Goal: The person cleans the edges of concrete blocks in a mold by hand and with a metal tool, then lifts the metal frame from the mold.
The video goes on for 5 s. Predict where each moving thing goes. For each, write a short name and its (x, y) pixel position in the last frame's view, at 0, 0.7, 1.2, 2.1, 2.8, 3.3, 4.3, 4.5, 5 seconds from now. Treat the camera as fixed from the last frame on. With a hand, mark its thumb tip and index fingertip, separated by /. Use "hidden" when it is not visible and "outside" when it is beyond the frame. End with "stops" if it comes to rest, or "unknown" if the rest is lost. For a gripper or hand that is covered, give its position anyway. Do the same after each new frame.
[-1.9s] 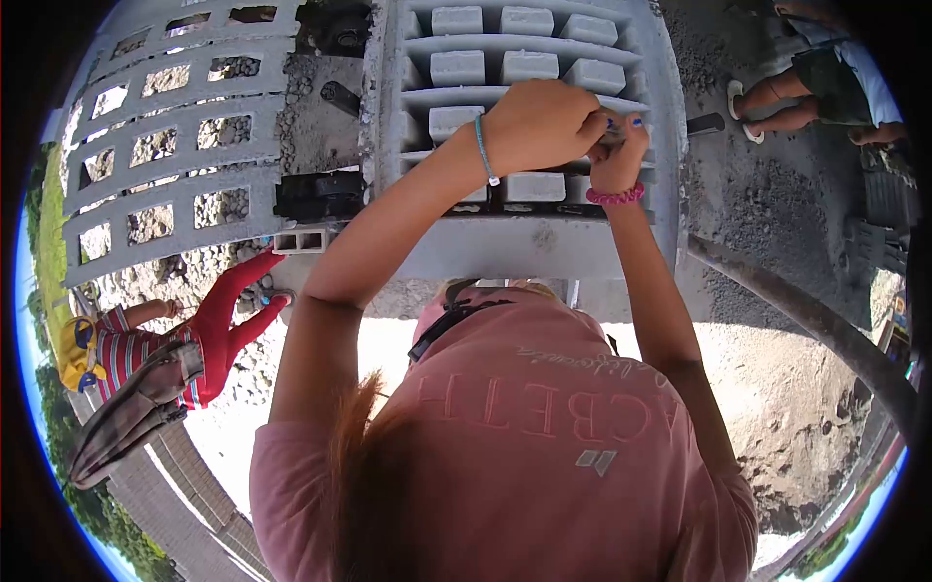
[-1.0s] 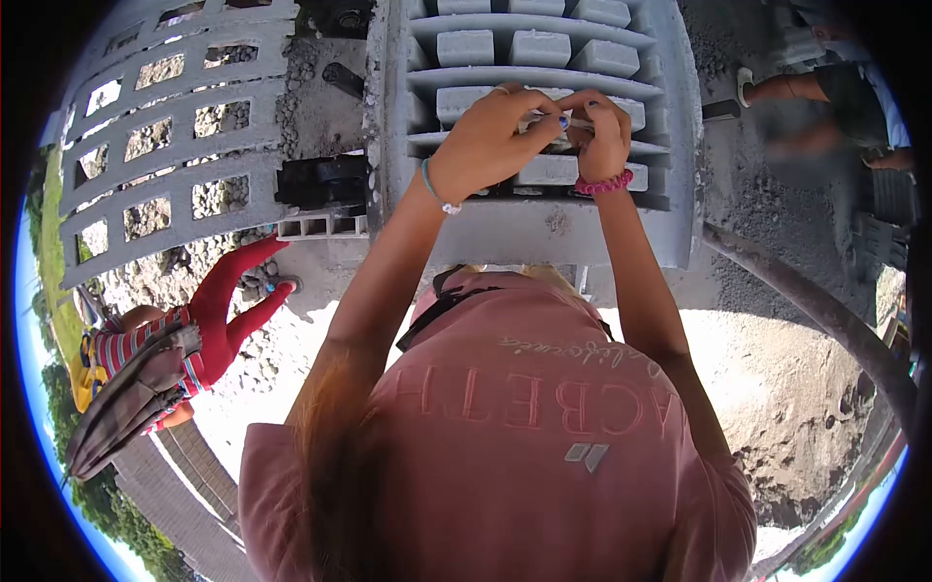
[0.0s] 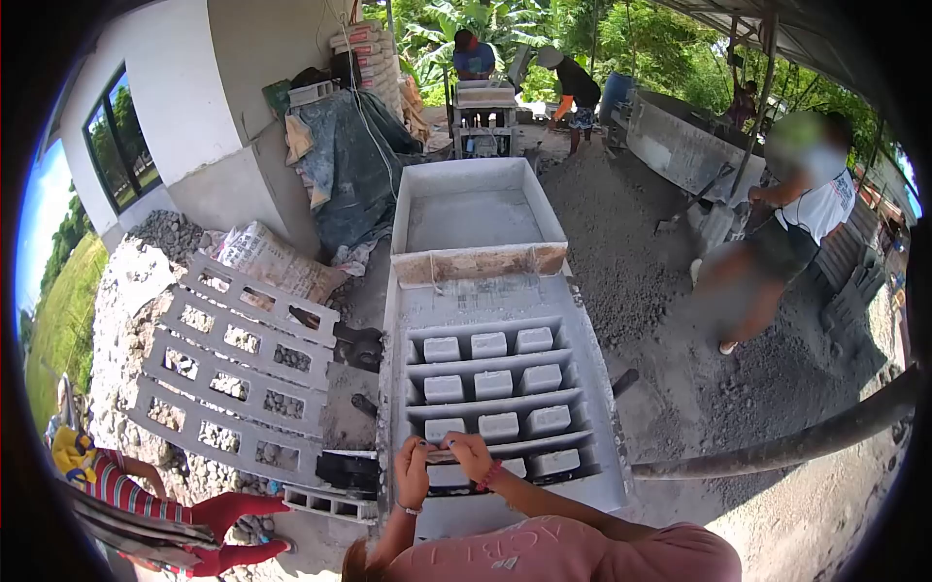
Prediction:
metal frame tool with rod handle: (440, 453) (525, 455) (533, 443) (577, 431) (552, 445) (560, 440) (583, 433) (583, 423) (575, 430)
left hand: (419, 447)/(430, 450) (515, 445)/(522, 452) (522, 429)/(532, 428) (571, 424)/(585, 417) (545, 437)/(559, 437) (550, 430)/(560, 430) (574, 416)/(584, 421) (576, 409)/(583, 414) (569, 415)/(577, 421)
right hand: (451, 445)/(447, 453) (535, 443)/(530, 452) (541, 431)/(535, 439) (588, 417)/(582, 420) (562, 435)/(557, 432) (568, 429)/(564, 428) (591, 411)/(588, 417) (592, 404)/(587, 411) (586, 411)/(582, 417)

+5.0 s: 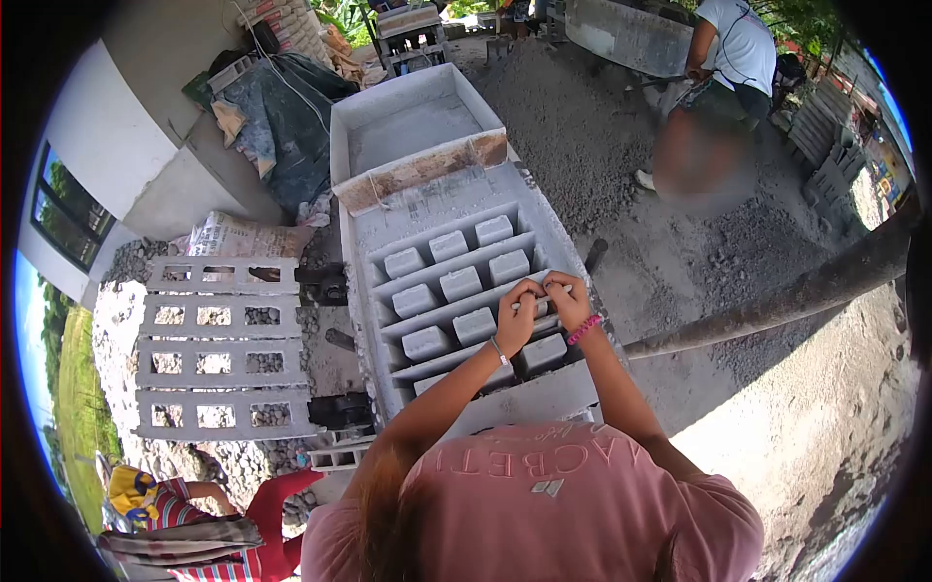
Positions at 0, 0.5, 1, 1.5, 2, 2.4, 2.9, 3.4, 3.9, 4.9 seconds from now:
metal frame tool with rod handle: (543, 310) (547, 333) (550, 301) (506, 312) (457, 350) (410, 359) (388, 368) (386, 362) (393, 359) (393, 367)
left hand: (532, 294)/(542, 299) (536, 323)/(543, 326) (532, 287)/(544, 294) (494, 296)/(505, 306) (442, 340)/(453, 344) (394, 347)/(404, 350) (371, 350)/(383, 355) (362, 348)/(374, 353) (359, 341)/(374, 347) (368, 348)/(383, 346)
right hand: (550, 287)/(548, 295) (553, 315)/(551, 320) (554, 280)/(550, 287) (514, 290)/(509, 299) (461, 335)/(459, 341) (410, 342)/(408, 347) (399, 346)/(388, 326) unknown

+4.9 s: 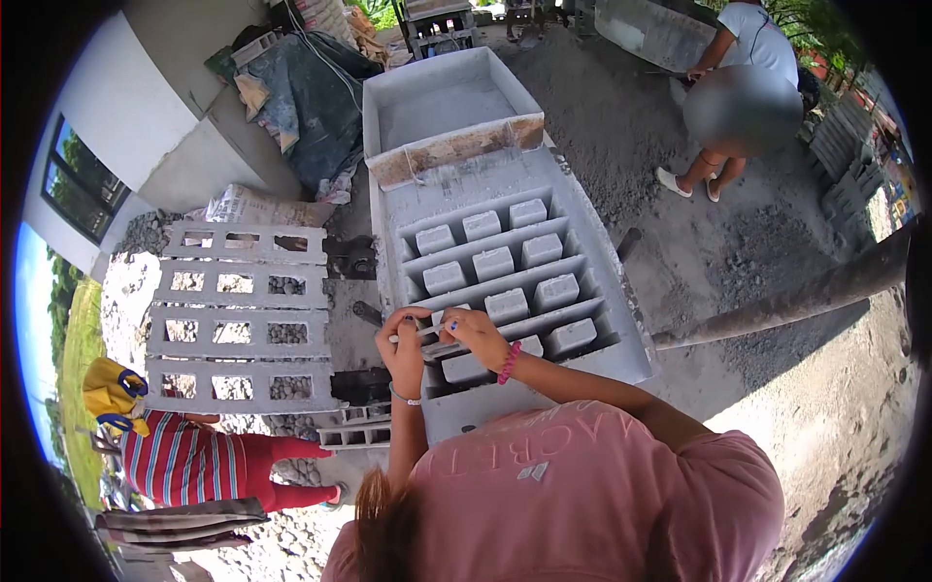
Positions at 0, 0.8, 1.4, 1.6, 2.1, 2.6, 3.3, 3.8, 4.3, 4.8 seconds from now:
metal frame tool with rod handle: (433, 339) (427, 320) (451, 325) (433, 333) (446, 374) (486, 347) (461, 366) (454, 387) (441, 376) (472, 378)
left hand: (408, 318)/(424, 316) (409, 302)/(426, 298) (435, 302)/(450, 304) (413, 304)/(437, 299) (420, 348)/(440, 333) (475, 311)/(499, 301) (448, 350)/(465, 345) (439, 374)/(449, 357) (425, 367)/(442, 357) (464, 364)/(483, 357)
right hand: (446, 323)/(446, 338) (431, 301)/(431, 312) (455, 305)/(451, 317) (434, 308)/(434, 324) (443, 347)/(448, 368) (493, 317)/(488, 346) (464, 354)/(460, 361) (455, 377)/(461, 385) (444, 368)/(455, 378) (477, 371)/(478, 377)

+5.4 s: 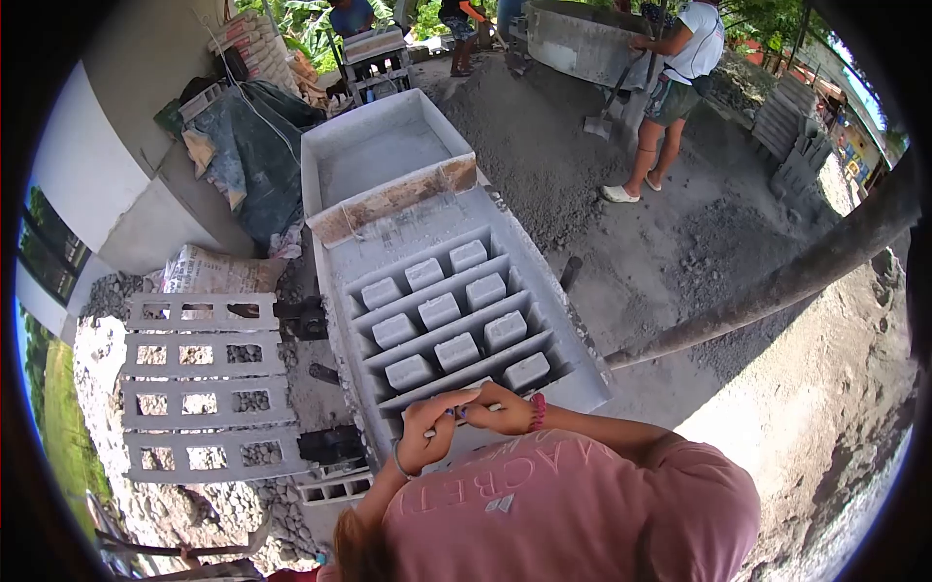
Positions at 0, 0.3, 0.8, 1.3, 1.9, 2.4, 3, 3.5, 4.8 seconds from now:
metal frame tool with rod handle: (459, 416) (473, 401) (479, 402) (488, 387) (532, 376) (523, 384) (465, 386) (473, 396) (462, 397)
left hand: (446, 409)/(470, 393) (457, 391)/(484, 380) (469, 402)/(483, 381) (476, 384)/(496, 369) (523, 372)/(546, 355) (513, 375)/(536, 363) (451, 381)/(474, 364) (500, 400)/(510, 381) (393, 377)/(392, 367)
right hand: (464, 413)/(470, 420) (477, 394)/(481, 403) (479, 394)/(483, 399) (488, 377)/(492, 382) (533, 363)/(534, 371) (524, 369)/(521, 382) (465, 381)/(464, 384) (513, 390)/(508, 398) (517, 457)/(515, 429)

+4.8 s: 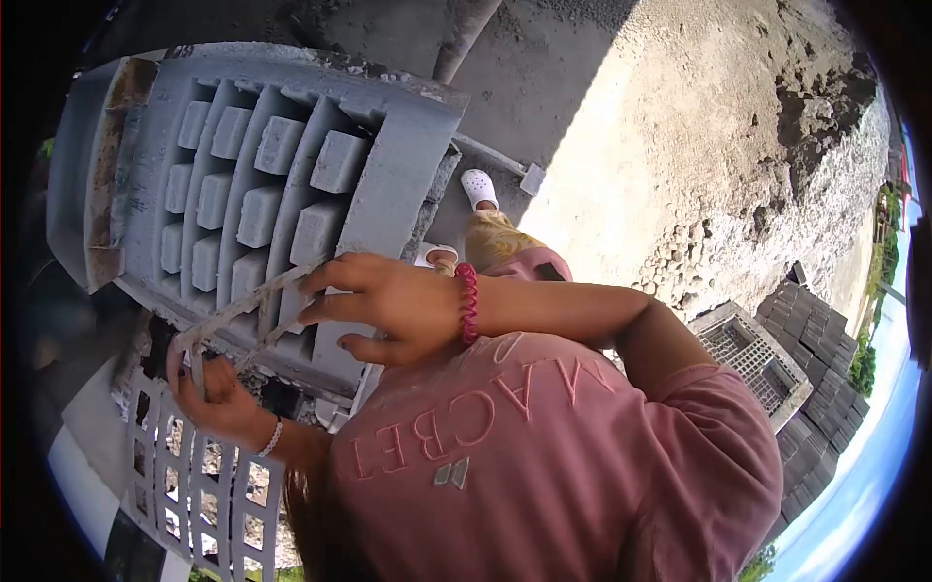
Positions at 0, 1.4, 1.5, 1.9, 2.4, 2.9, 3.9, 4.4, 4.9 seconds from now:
metal frame tool with rod handle: (245, 323) (214, 423) (214, 431) (216, 437) (173, 413) (314, 183) (274, 221) (302, 270) (283, 305)
left hand: (199, 365)/(188, 358) (193, 442)/(179, 417) (197, 446)/(184, 424) (208, 450)/(199, 432) (155, 416)/(148, 389) (316, 203)/(284, 164) (269, 183)/(239, 156) (272, 250)/(247, 231) (233, 323)/(207, 313)

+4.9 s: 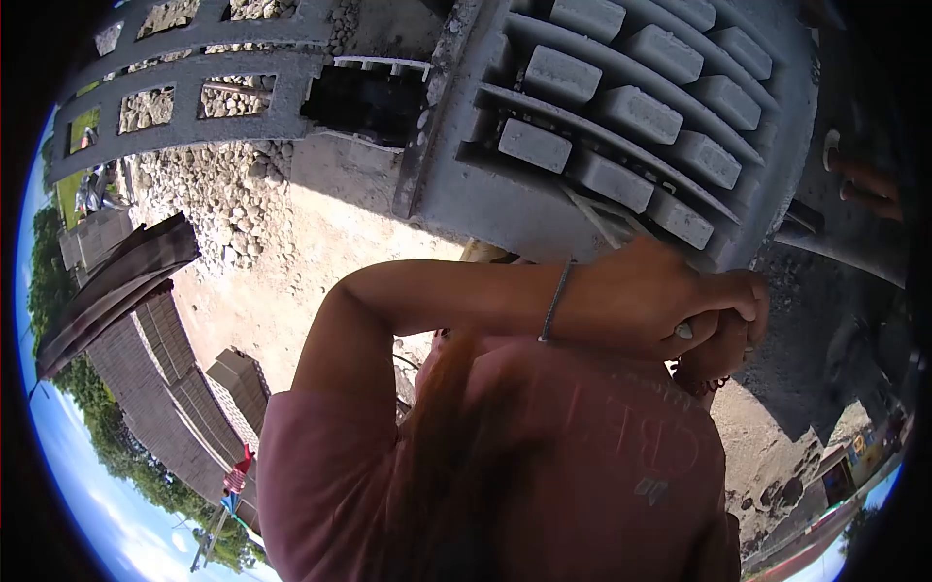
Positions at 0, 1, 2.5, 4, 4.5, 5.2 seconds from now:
metal frame tool with rod handle: (615, 227) (565, 206) (872, 279) (633, 175) (607, 147) (633, 179)
left hand: (705, 318)/(741, 319) (645, 283)/(698, 281) unknown
right hand: (689, 282)/(698, 269) (666, 258)/(658, 242) unknown

